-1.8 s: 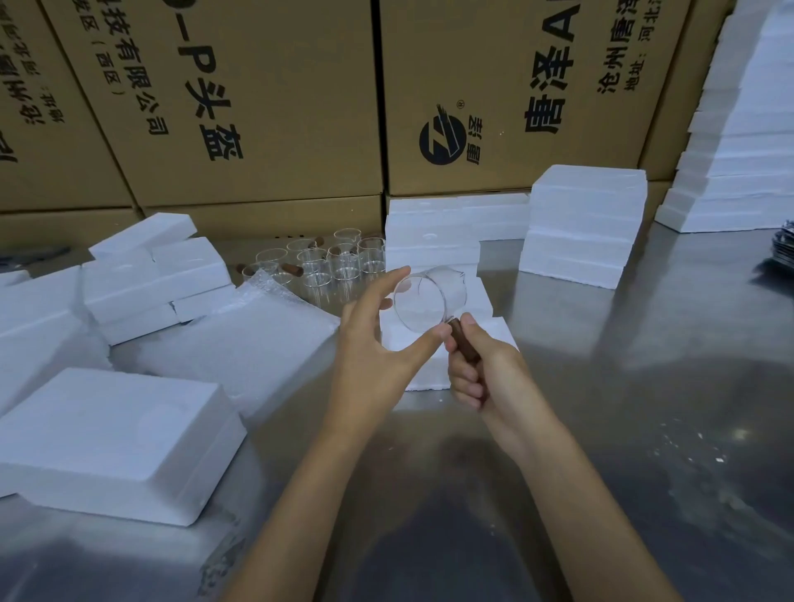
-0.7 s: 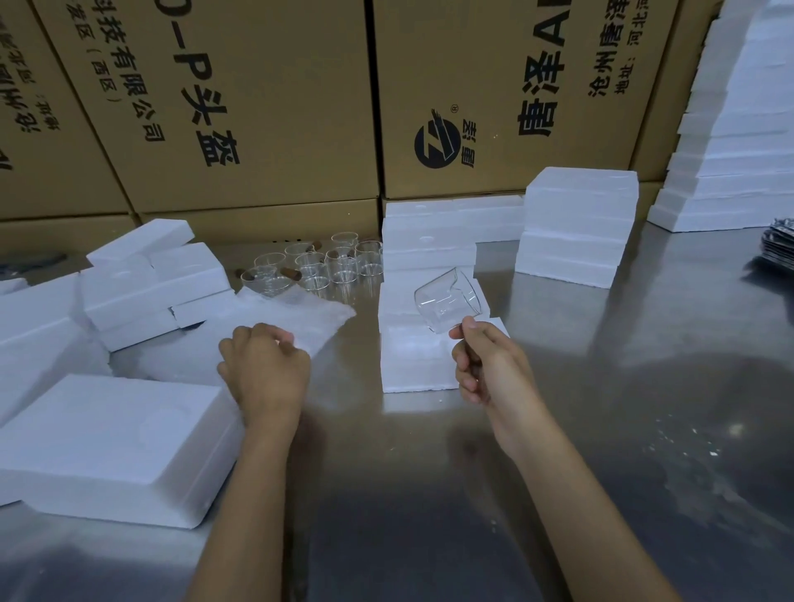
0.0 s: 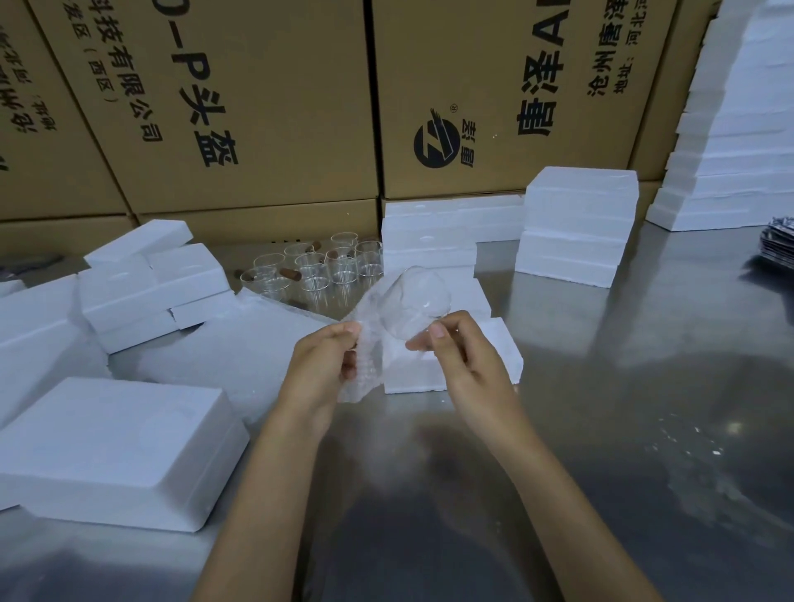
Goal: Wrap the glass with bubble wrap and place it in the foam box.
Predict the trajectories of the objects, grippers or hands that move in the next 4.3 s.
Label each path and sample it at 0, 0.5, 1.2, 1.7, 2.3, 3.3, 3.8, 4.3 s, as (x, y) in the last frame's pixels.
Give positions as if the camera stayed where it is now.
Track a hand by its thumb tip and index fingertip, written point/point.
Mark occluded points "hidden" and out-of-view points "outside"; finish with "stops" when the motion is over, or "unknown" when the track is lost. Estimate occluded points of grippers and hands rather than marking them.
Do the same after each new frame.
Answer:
glass cup with wooden handle: (416, 305) (421, 312) (446, 287) (434, 296) (424, 313) (370, 311) (421, 358) (421, 390)
bubble wrap pouch: (378, 325) (362, 296) (455, 303) (437, 320) (439, 346) (422, 278) (443, 334) (435, 362)
left hand: (355, 330)/(365, 331) (404, 319)/(412, 324) (457, 374)/(464, 376) (386, 292)/(387, 280) (408, 295)/(411, 288) (358, 282)/(373, 278) (425, 387)/(418, 341) (430, 380)/(420, 346)
right hand: (433, 326)/(424, 341) (438, 334)/(440, 354) (460, 329)/(425, 313) (436, 341)/(421, 337) (441, 371)/(423, 358) (411, 348)/(398, 336) (463, 337)/(467, 346) (458, 367)/(473, 374)

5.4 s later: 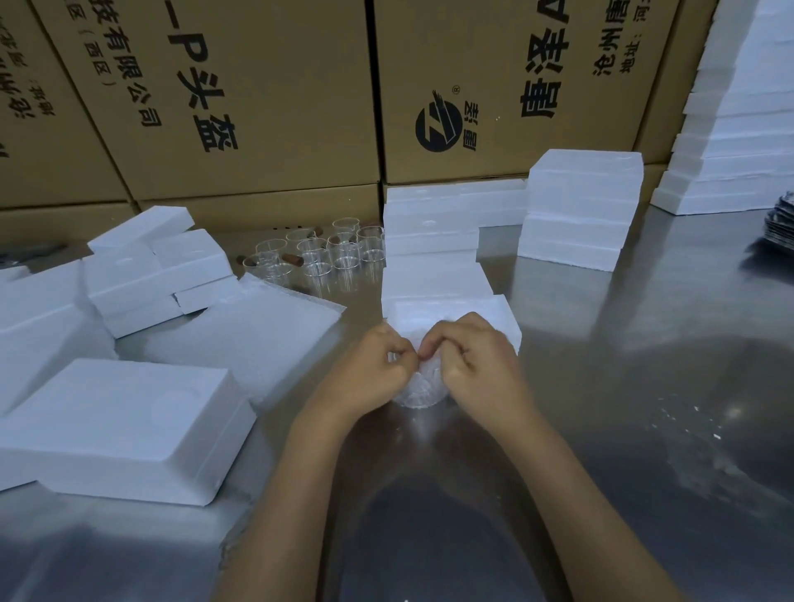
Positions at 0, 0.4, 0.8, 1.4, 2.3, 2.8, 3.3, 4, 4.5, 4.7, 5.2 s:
glass cup with wooden handle: (419, 376) (417, 377) (428, 364) (419, 301) (416, 322) (420, 317) (420, 317) hidden hidden hidden hidden
bubble wrap pouch: (421, 375) (418, 373) (438, 360) (427, 297) (426, 320) (428, 316) (428, 316) hidden hidden hidden hidden
white foam box lid: (435, 281) (435, 281) (435, 281) (435, 281) (435, 281) (435, 281) (443, 236) (434, 285) (443, 291) (444, 296) (444, 301)
left hand: (415, 358)/(421, 377) (420, 356)/(419, 367) (449, 395)/(429, 337) (428, 323)/(404, 262) (424, 318)/(399, 305) (365, 286)/(371, 283) (372, 262)/(381, 267) (379, 291)/(371, 300) (383, 295)/(375, 305) (383, 296)/(376, 306) (385, 305)/(379, 312)
right hand: (450, 347)/(421, 354) (454, 360)/(414, 362) (506, 337)/(474, 328) (475, 301)/(468, 285) (470, 315)/(465, 312) (507, 287)/(502, 271) (504, 245)/(497, 251) (500, 279)/(510, 291) (504, 284)/(512, 295) (504, 286)/(513, 298) (504, 294)/(514, 303)

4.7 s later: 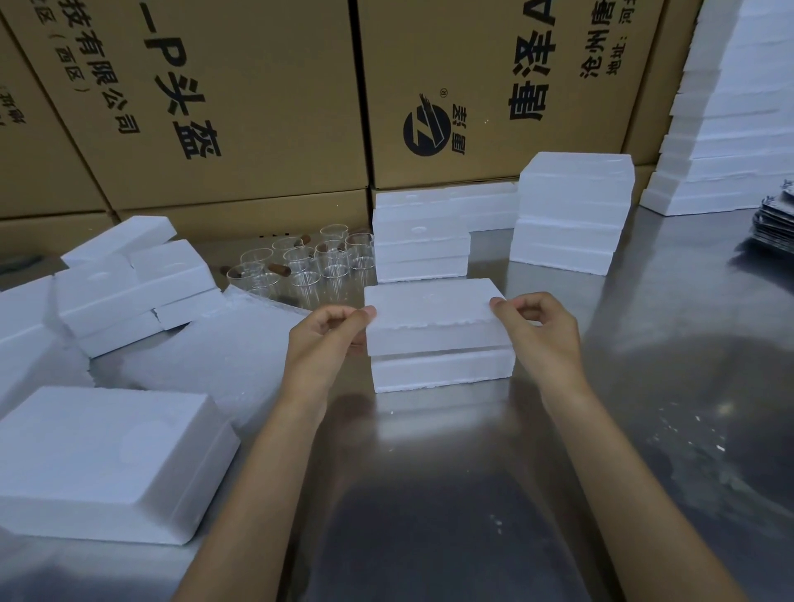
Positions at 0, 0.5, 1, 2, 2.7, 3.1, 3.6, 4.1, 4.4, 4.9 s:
white foam box base: (443, 370) (443, 370) (443, 370) (436, 369) (430, 316) (425, 284) (424, 269) stops
white foam box lid: (437, 317) (438, 320) (437, 319) (434, 319) (429, 277) (426, 248) (424, 236) stops
closed white foam box: (422, 247) (422, 247) (422, 247) (422, 247) (422, 247) (427, 208) (419, 207) stops
left hand: (372, 310)/(366, 320) (375, 318)/(369, 325) (375, 321)/(363, 306) (411, 335)/(406, 305) (410, 306)/(400, 271) (406, 274)/(400, 233) (405, 260)/(400, 222) (464, 270)/(454, 230) (531, 289)/(519, 255) (545, 228)/(519, 196)
right hand: (498, 296)/(508, 307) (498, 303)/(509, 313) (498, 306)/(508, 296) (453, 325)/(451, 303) (447, 300)/(444, 258) (442, 271)/(440, 234) (440, 257)/(438, 222) (486, 268)/(488, 233) (582, 272)/(605, 241) (591, 224)/(630, 189)

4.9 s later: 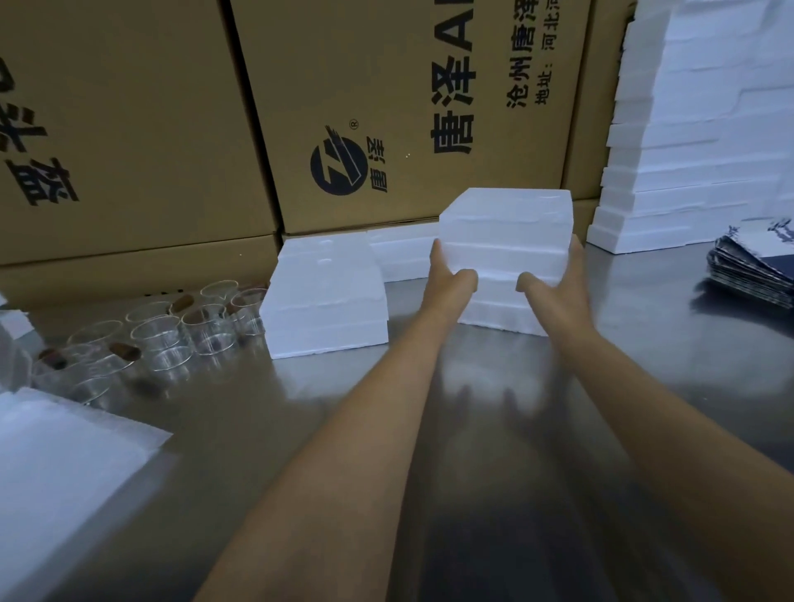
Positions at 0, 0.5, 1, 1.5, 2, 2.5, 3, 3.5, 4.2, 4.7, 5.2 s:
white foam box base: (504, 259) (472, 275) (236, 508) hidden hidden hidden hidden hidden hidden hidden hidden
white foam box lid: (506, 225) (472, 233) (202, 446) hidden outside hidden hidden hidden hidden hidden hidden
glass cup with wooden handle: (79, 376) (79, 376) (79, 376) (79, 376) (79, 376) (77, 370) (77, 357) (203, 361) (248, 433) (252, 416) (229, 440)
left hand: (468, 285)/(438, 243) (432, 304)/(411, 261) (245, 460)/(227, 416) (168, 434)/(185, 428) (192, 421)/(220, 453) (118, 383)/(55, 368) (99, 384)/(55, 358) (127, 396)/(120, 397) (178, 476)/(212, 410) (203, 540)/(179, 404) (164, 509)/(138, 403)
right hand: (524, 278)/(568, 233) (500, 288)/(551, 235) (372, 450)/(406, 368) (342, 411)/(343, 412) (383, 386)/(381, 419) (254, 480)/(250, 450) (275, 466)/(269, 441) (139, 449)/(232, 388) (134, 538)/(233, 461) (159, 512)/(228, 436) (100, 542)/(239, 424)

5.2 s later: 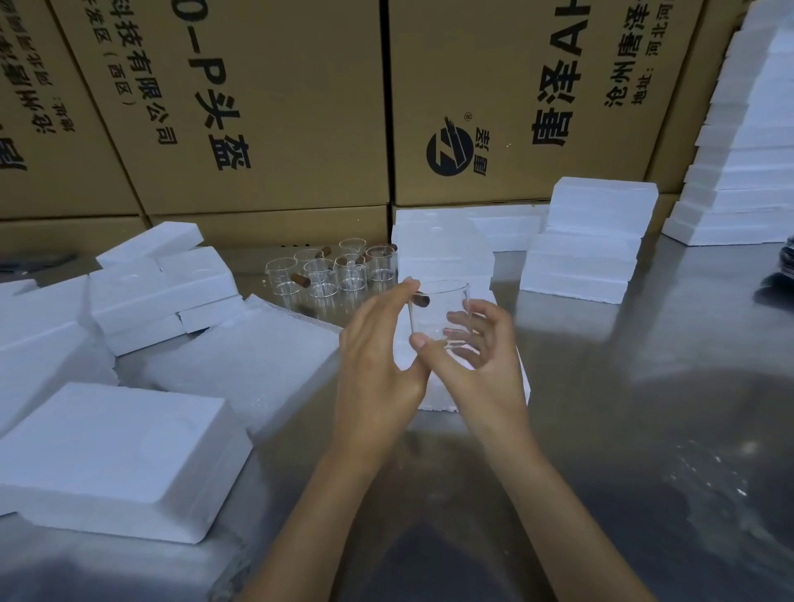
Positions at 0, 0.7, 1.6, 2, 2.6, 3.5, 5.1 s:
glass cup with wooden handle: (439, 317) (444, 321) (442, 332) (439, 322) (428, 314) (436, 316) (406, 326)
bubble wrap pouch: (244, 360) (244, 360) (244, 360) (244, 360) (244, 360) (244, 360) (362, 318)
left hand: (425, 337)/(418, 281) (451, 348)/(429, 293) (435, 357)/(422, 294) (441, 354)/(411, 295) (437, 334)/(409, 288) (434, 348)/(411, 294) (364, 303)/(383, 308)
right hand: (415, 337)/(458, 302) (463, 326)/(427, 322) (490, 306)/(473, 323) (480, 325)/(468, 322) (463, 329)/(452, 335) (465, 337)/(444, 353) (420, 358)/(428, 373)

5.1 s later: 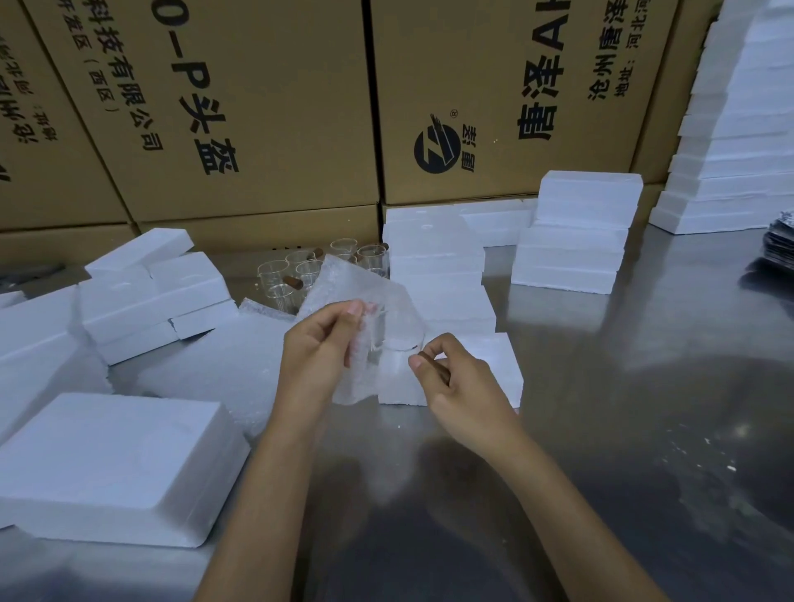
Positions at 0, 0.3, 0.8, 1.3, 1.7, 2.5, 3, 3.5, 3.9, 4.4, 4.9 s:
glass cup with wooden handle: (397, 323) (421, 315) (435, 305) (433, 292) (424, 291) (355, 312) (411, 329) (433, 402) (426, 404) (417, 407) (424, 410)
bubble wrap pouch: (354, 317) (378, 295) (445, 317) (455, 332) (456, 336) (401, 281) (456, 309) (454, 370) (431, 382) (419, 402) (424, 414)
left hand: (355, 302)/(375, 307) (422, 335)/(435, 339) (463, 360)/(475, 370) (377, 316)/(386, 306) (378, 319)/(385, 285) (353, 293)/(351, 279) (427, 352)/(404, 316) (445, 423)/(433, 376) (430, 376)/(437, 334) (417, 387)/(418, 362) (418, 376)/(432, 394)
right hand: (413, 355)/(422, 369) (441, 336)/(431, 350) (441, 356)/(448, 350) (442, 346)/(426, 339) (439, 335)/(419, 336) (418, 355)/(407, 353) (489, 318)/(480, 325) (485, 328)/(479, 348) (445, 353)/(452, 345) (437, 381)/(444, 406) (439, 383)/(431, 404)

